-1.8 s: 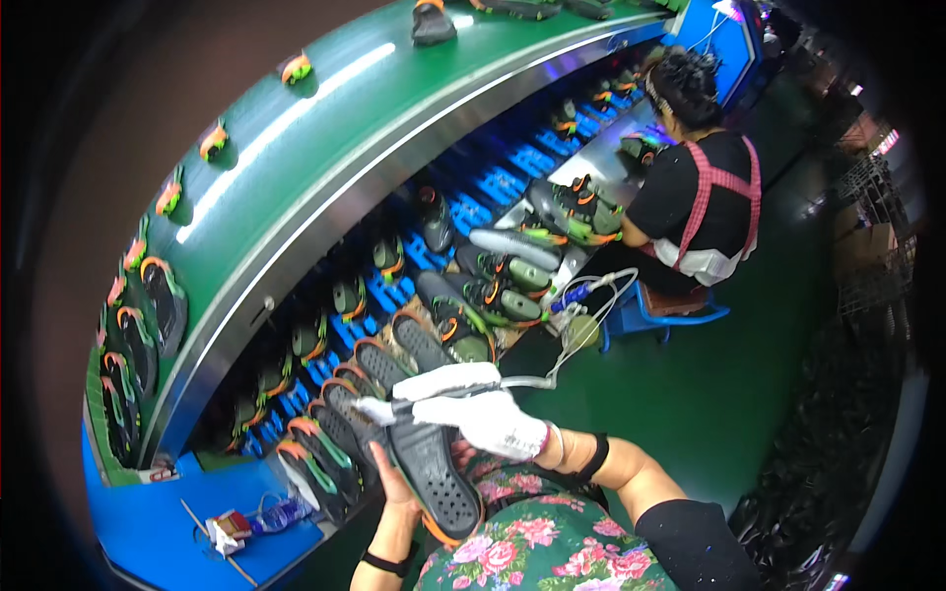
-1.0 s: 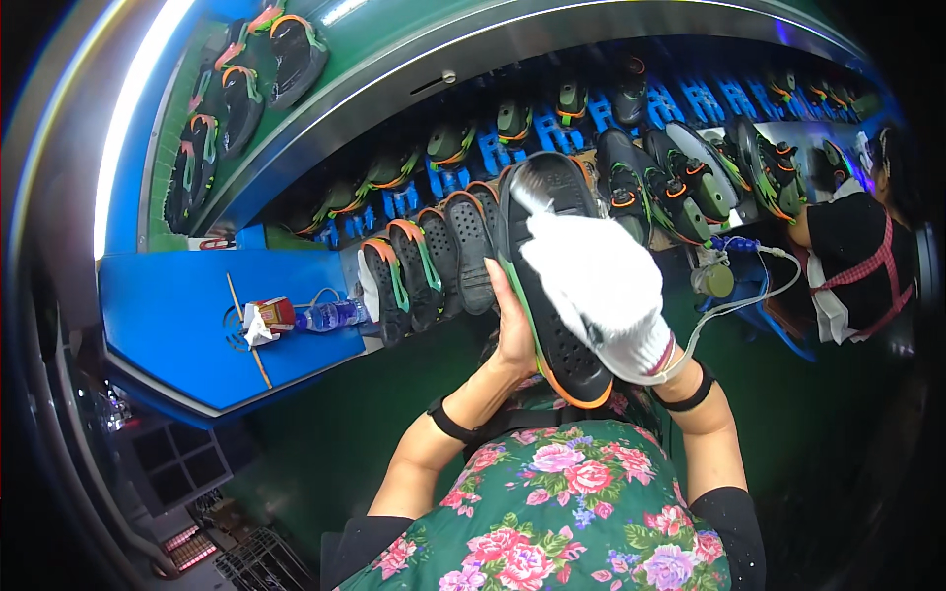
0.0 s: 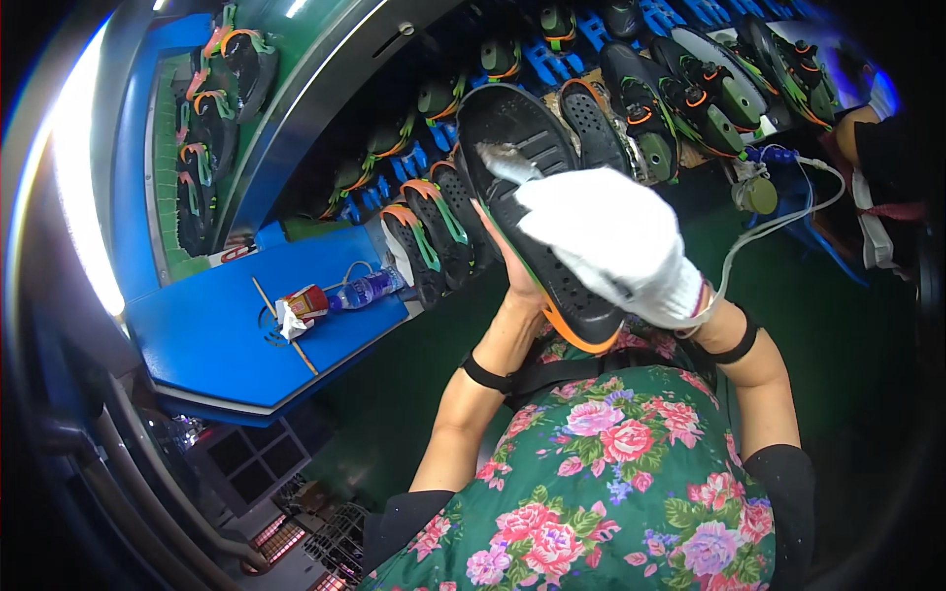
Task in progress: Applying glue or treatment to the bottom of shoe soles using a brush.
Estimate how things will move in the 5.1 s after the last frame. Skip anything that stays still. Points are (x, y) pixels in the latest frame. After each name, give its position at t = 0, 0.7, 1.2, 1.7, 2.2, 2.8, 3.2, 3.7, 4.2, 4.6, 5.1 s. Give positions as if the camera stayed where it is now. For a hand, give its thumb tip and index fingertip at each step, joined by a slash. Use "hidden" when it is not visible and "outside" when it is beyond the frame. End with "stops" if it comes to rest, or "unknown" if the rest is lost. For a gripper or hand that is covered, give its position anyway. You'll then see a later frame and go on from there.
glue brush with feed tube: (529, 177) (536, 219) (542, 252) (550, 255) (565, 257) (553, 264) (575, 234) (569, 262) (563, 267) (603, 182) (591, 201)
black sole with orange and green trim: (535, 222) (510, 190) (490, 177) (467, 164) (455, 162) (466, 149) (480, 145) (526, 154) (572, 174) (573, 195) (553, 175)
left hand: (474, 217)/(527, 174) (437, 194)/(536, 159) (408, 195)/(526, 148) (378, 208)/(498, 132) (372, 215)/(507, 149) (373, 200)/(501, 115) (381, 186)/(507, 105) (404, 146)/(563, 103) (488, 134)/(583, 148) (547, 183)/(587, 176) (475, 195)/(541, 172)
right hand: (560, 249)/(537, 219) (563, 275)/(540, 259) (583, 290)/(565, 276) (582, 297)/(569, 290) (602, 286)/(588, 270) (590, 309)/(567, 298) (603, 281)/(595, 264) (602, 307)/(581, 295) (605, 300)/(588, 297) (628, 203)/(617, 182) (616, 231)/(608, 219)

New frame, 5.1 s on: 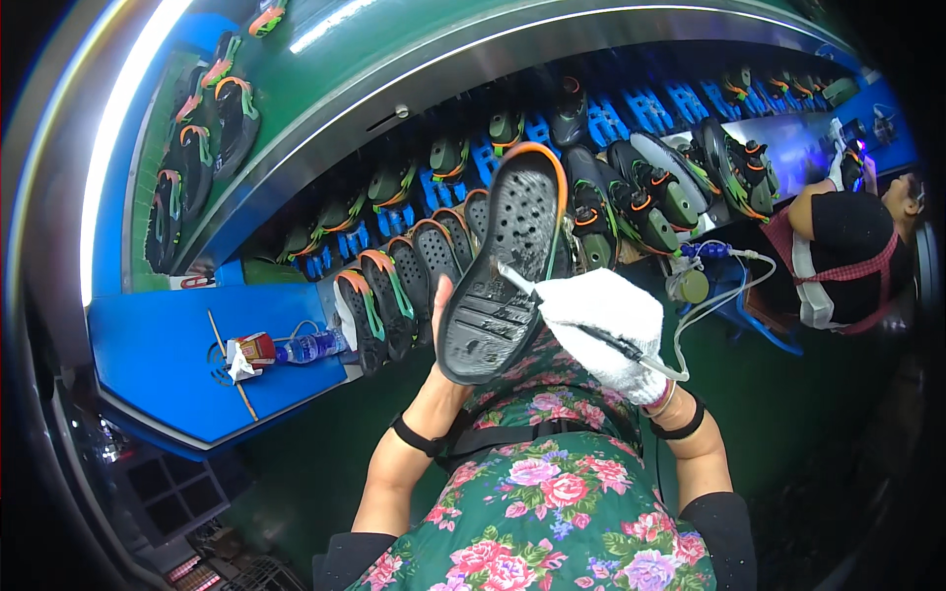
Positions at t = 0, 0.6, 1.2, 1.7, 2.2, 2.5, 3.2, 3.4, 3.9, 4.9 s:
glue brush with feed tube: (538, 294) (510, 259) (529, 237) (520, 267) (501, 304) (502, 322) (480, 331) (462, 335) (438, 330) (515, 292)
black sole with orange and green trim: (506, 266) (522, 263) (499, 230) (472, 217) (464, 208) (464, 212) (511, 226) (505, 228) (470, 214) (284, 94)
left hand: (434, 274)/(496, 262) (465, 287)/(538, 269) (456, 250)/(526, 227) (434, 238)/(514, 192) (424, 223)/(519, 188) (418, 229)/(505, 192) (437, 225)/(509, 225) (426, 231)/(480, 226) (402, 217)/(472, 216) (267, 130)/(305, 88)
right hand: (556, 320)/(551, 310) (541, 319)/(518, 298) (538, 303)/(532, 278) (551, 300)/(548, 289) (527, 349)/(516, 340) (529, 367)/(521, 358) (507, 386)/(488, 368) (502, 374)/(479, 366) (466, 344)/(457, 331) (531, 297)/(522, 276)

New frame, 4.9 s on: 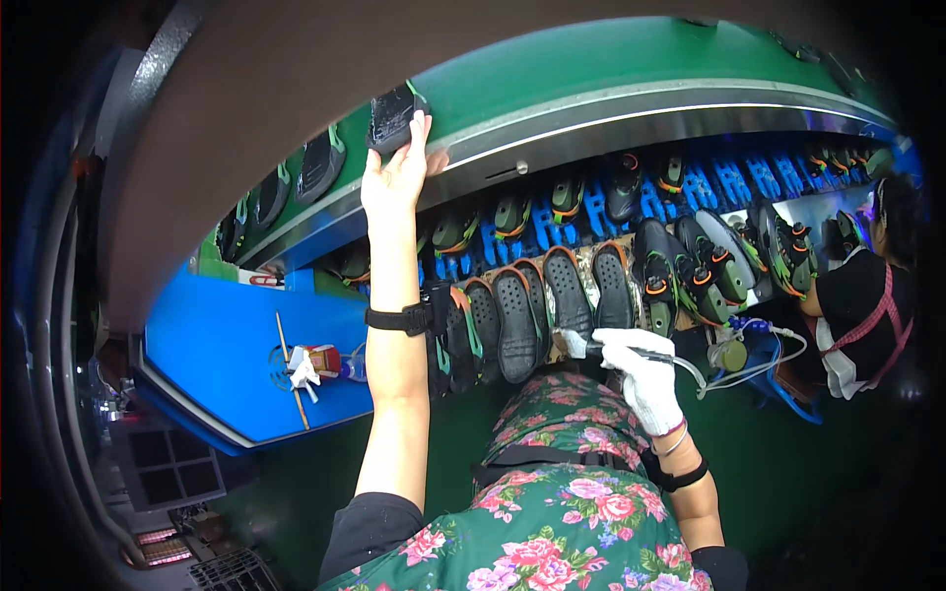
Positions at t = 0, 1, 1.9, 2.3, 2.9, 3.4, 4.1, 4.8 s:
glue brush with feed tube: (597, 347) (618, 354) (670, 345) (649, 368) (574, 372) (579, 298) (569, 327) (556, 332)
black sole with orange and green trim: (396, 118) (370, 122) stops
black sole with orange and green trim: hidden hidden (605, 63) (490, 327) (526, 370) (549, 355) (541, 346) (527, 326)
left hand: (374, 149)/(419, 118) (589, 94)/(587, 72) (521, 60)/(515, 47) (449, 229)/(466, 236) (473, 339)/(540, 346) (480, 335)/(547, 308) (490, 328)/(543, 302) (470, 313)/(557, 321)
right hand: (610, 353)/(605, 334) (639, 359)/(627, 345) (691, 347)/(677, 332) (663, 380)/(668, 365) (591, 383)/(583, 360) (567, 363)/(566, 341) (576, 385)/(572, 354) (560, 392)/(549, 372)

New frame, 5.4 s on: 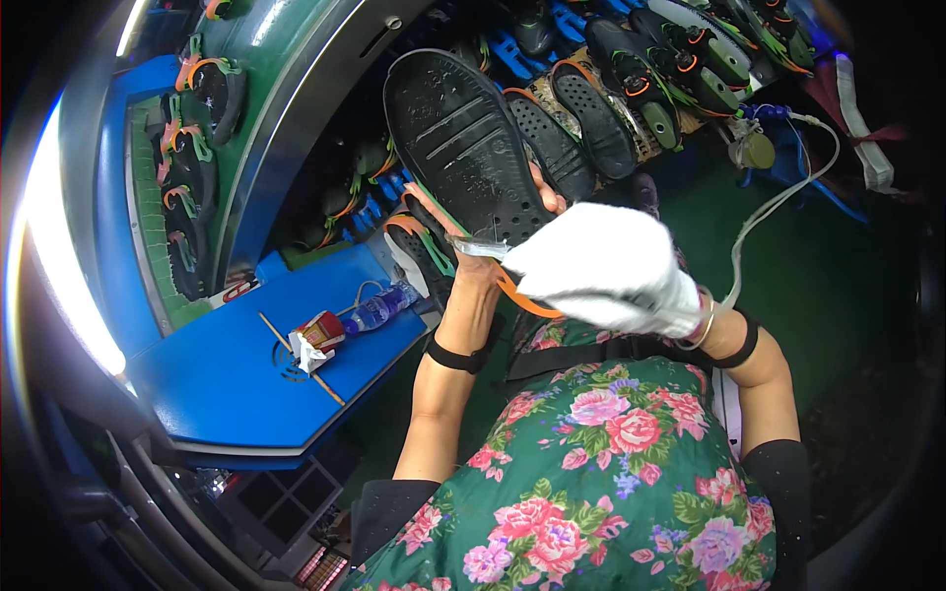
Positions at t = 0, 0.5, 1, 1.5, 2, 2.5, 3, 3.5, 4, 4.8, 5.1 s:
glue brush with feed tube: (503, 254) (525, 224) (541, 234) (546, 246) (549, 252) (564, 237) (543, 281) (542, 275) (584, 201) (545, 122) (534, 151)
black sole with orange and green trim: (473, 174) (457, 154) (443, 148) (431, 143) (448, 132) (458, 135) (489, 144) (553, 164) (556, 189) (545, 172) (562, 163)
left hand: (401, 196)/(529, 159) (376, 192)/(502, 128) (363, 195)/(503, 134) (354, 196)/(490, 124) (352, 189)/(478, 94) (361, 188)/(499, 104) (371, 169)/(524, 104) (459, 137)/(552, 138) (524, 180)/(570, 172) (495, 189)/(576, 156) (500, 206)/(579, 174)
right hand: (554, 285)/(530, 266) (564, 282)/(543, 269) (578, 275)/(563, 267) (586, 278)/(574, 262) (588, 295)/(568, 285) (595, 278)/(585, 265) (590, 312)/(568, 302) (596, 317)/(565, 314) (617, 222)/(604, 208) (607, 219)/(570, 179) (586, 236)/(549, 194)

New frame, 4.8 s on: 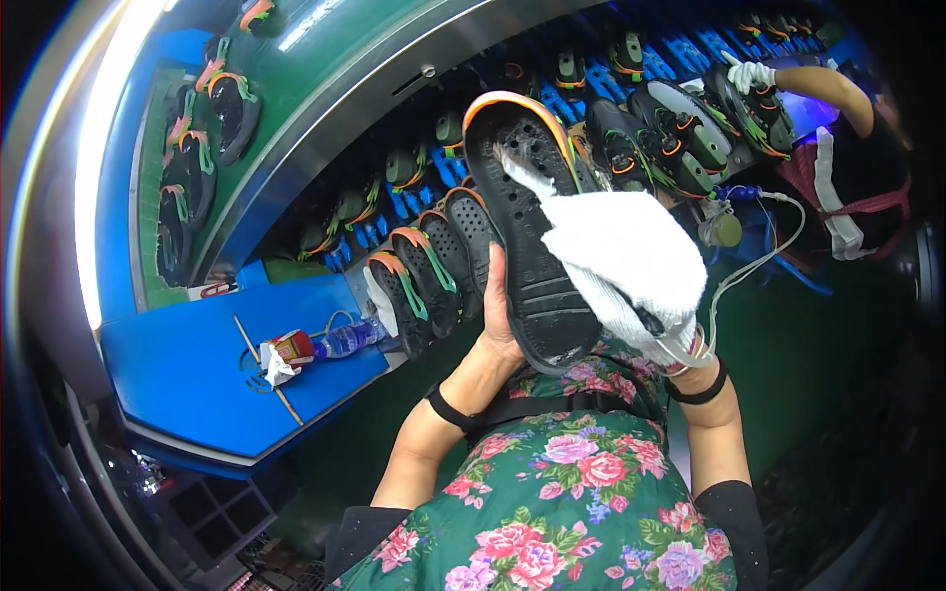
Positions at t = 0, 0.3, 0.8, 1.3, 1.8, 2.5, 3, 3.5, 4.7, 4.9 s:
glue brush with feed tube: (544, 189) (529, 212) (553, 202) (525, 229) (549, 230) (542, 280) (527, 322) (528, 296) (575, 224) (567, 239)
black sole with orange and green trim: (529, 233) (545, 227) (520, 220) (510, 161) (481, 165) (495, 166) (541, 194) (551, 193) (259, 93) (256, 103)
left hand: (484, 242)/(558, 223) (485, 259)/(558, 239) (471, 230)/(550, 213) (457, 199)/(557, 167) (434, 182)/(536, 141) (427, 188)/(547, 160) (460, 178)/(563, 177) (472, 178)/(529, 176) (222, 150)/(290, 82) (242, 152)/(288, 98)
right hand: (582, 276)/(557, 239) (563, 289)/(536, 250) (579, 275)/(563, 247) (556, 290)/(538, 273) (570, 287)/(560, 271) (566, 329)/(559, 322) (562, 364)/(542, 358) (563, 349)/(547, 336) (612, 225)/(599, 207) (597, 235)/(583, 219)

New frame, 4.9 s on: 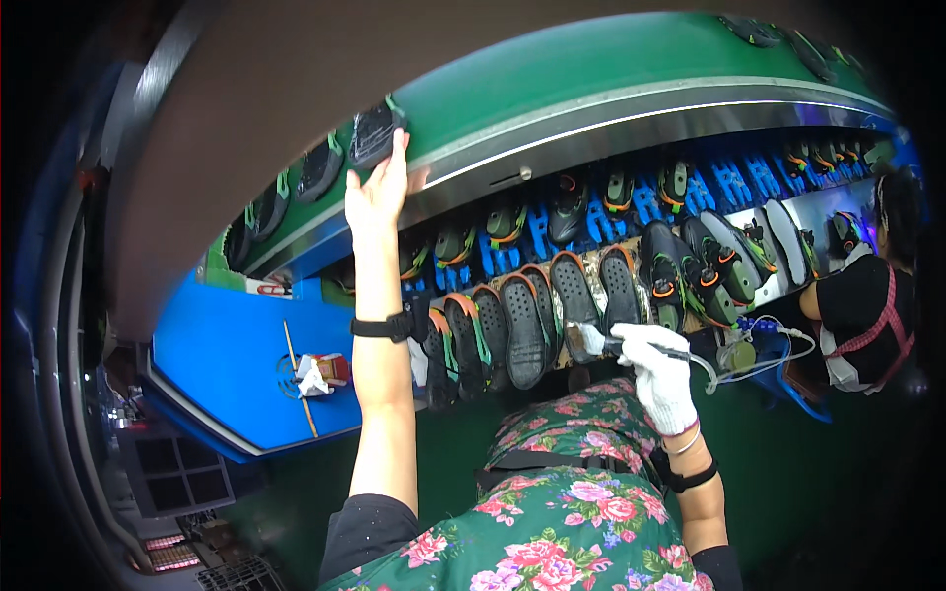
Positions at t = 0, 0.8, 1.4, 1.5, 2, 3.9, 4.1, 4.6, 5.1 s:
glue brush with feed tube: (612, 346) (675, 319) (712, 324) (713, 327) (624, 348) (582, 339) (563, 341) (590, 328) (588, 335)
black sole with orange and green trim: hidden hidden (634, 70) (602, 84) (517, 378) (558, 344) (550, 322) (527, 319) (556, 296)
left hand: (349, 171)/(404, 139) (738, 67)/(744, 55) (584, 92)/(574, 71) (525, 104)/(516, 81) (492, 274)/(519, 288) (506, 324)/(568, 310) (519, 331)/(557, 317) (483, 298)/(529, 280) (488, 289)/(574, 276)
right hand: (636, 348)/(629, 333) (687, 323)/(678, 312) (733, 330)/(722, 312) (734, 331)/(724, 312) (657, 351)/(638, 329) (596, 381)/(593, 358) (582, 389)/(574, 367) (595, 382)/(591, 358) (585, 385)/(583, 365)

